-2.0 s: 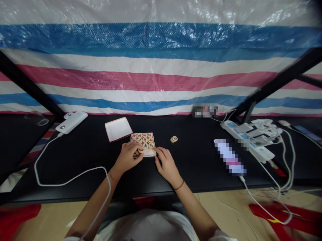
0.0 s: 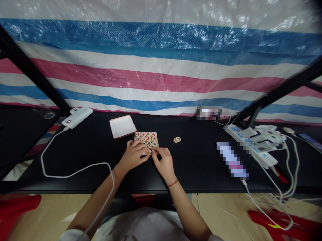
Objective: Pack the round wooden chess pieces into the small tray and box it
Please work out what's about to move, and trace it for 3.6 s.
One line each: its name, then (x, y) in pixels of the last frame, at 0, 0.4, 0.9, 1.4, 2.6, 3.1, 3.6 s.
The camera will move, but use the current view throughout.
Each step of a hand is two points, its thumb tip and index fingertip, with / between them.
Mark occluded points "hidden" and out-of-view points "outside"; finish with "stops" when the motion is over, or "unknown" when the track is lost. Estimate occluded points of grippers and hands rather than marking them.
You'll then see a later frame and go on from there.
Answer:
round wooden chess piece: (178, 139) (178, 139) (178, 139) (172, 139) (156, 152) stops
round wooden chess piece: (176, 141) (176, 141) (175, 141) (175, 141) (164, 151) (160, 146) (157, 149)
left hand: (148, 154)/(147, 154) (149, 154)/(150, 149) (153, 154)/(152, 152) (150, 152)/(152, 148) (151, 156)/(154, 151) (149, 155)/(150, 141) (148, 154)/(150, 141)
right hand: (154, 151)/(152, 149) (153, 153)/(150, 152) (176, 138)/(177, 134) (172, 141)/(172, 137) (158, 151)/(159, 151) (160, 148)/(160, 146) (157, 150)/(155, 148)

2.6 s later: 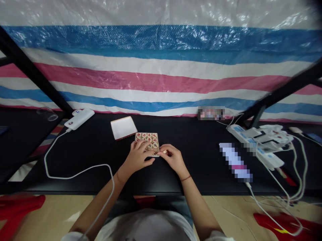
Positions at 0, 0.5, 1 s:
round wooden chess piece: (165, 152) (161, 147) (158, 150)
left hand: (152, 157)/(155, 152) (149, 156)/(151, 142) (149, 156)/(150, 142)

